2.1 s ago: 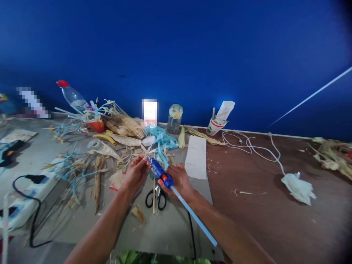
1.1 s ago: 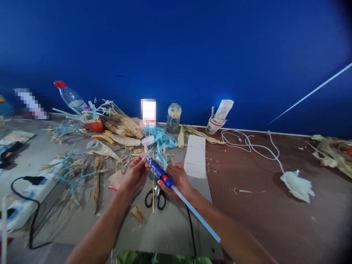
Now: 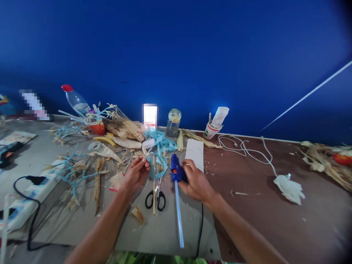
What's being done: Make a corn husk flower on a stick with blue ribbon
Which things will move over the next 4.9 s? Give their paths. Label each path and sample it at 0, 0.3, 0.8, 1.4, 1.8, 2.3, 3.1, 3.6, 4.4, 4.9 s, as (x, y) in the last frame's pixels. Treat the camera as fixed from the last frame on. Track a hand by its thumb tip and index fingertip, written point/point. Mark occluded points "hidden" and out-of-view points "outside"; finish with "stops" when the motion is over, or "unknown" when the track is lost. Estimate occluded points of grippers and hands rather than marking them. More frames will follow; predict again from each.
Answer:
blue hot glue gun: (176, 169) (186, 168) stops
corn husk flower on a stick with blue ribbon: (152, 163) (153, 163) (154, 164) (157, 162) (156, 163) (160, 162) (157, 163) (158, 164) (156, 162) (154, 164)
left hand: (146, 159)/(145, 159) (149, 161)/(147, 162) (152, 164)/(151, 165) (152, 161)/(151, 163) (153, 164)/(153, 162) (153, 164)/(158, 161) (157, 166)/(159, 162) (157, 167)/(158, 166) (153, 162)/(155, 162) (153, 163)/(152, 163)
right hand: (179, 179)/(180, 170) (189, 175)/(192, 169) (150, 170)/(149, 167) (159, 164)/(159, 171) (157, 164)/(159, 170) (161, 161)/(158, 162) (159, 165)/(157, 168) (158, 166)/(155, 168) (161, 160)/(156, 161) (159, 166)/(155, 166)

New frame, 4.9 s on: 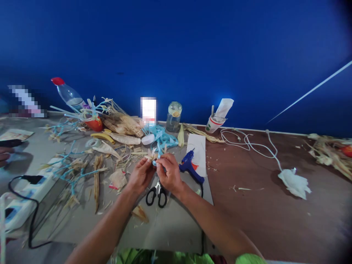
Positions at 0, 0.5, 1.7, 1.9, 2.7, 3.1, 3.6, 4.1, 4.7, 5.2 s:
right hand: (159, 164)/(155, 163) (156, 167)/(154, 167) (155, 172)/(152, 172) (155, 171)/(153, 172) (157, 163)/(159, 166) (156, 164)/(155, 165) (159, 158)/(161, 165) (162, 157)/(162, 164) (157, 165)/(155, 166) (155, 170)/(154, 170)

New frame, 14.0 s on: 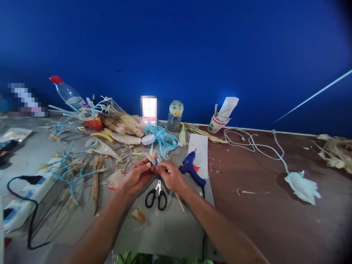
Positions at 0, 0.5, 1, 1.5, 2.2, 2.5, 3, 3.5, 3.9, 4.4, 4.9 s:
left hand: (153, 165)/(154, 161) (155, 164)/(153, 167) (157, 166)/(158, 161) (156, 165)/(155, 165) (157, 165)/(155, 162) (158, 164)/(157, 165) (158, 163)/(157, 167) (160, 165)/(158, 168) (158, 164)/(157, 166) (159, 165)/(159, 161) (149, 158)/(148, 155)
right hand: (156, 167)/(153, 173) (156, 167)/(155, 170) (159, 165)/(157, 168) (157, 166)/(155, 167) (158, 164)/(157, 167) (157, 165)/(156, 169) (160, 161)/(158, 161) (163, 162)/(160, 164) (161, 161)/(161, 164) (162, 161)/(161, 164) (171, 153)/(168, 155)

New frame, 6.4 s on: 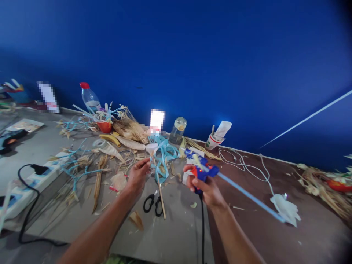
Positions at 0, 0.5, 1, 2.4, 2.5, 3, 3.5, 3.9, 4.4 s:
blue hot glue gun: (201, 167) (169, 176) stops
right hand: (193, 179)/(186, 169) (166, 187)/(165, 181) stops

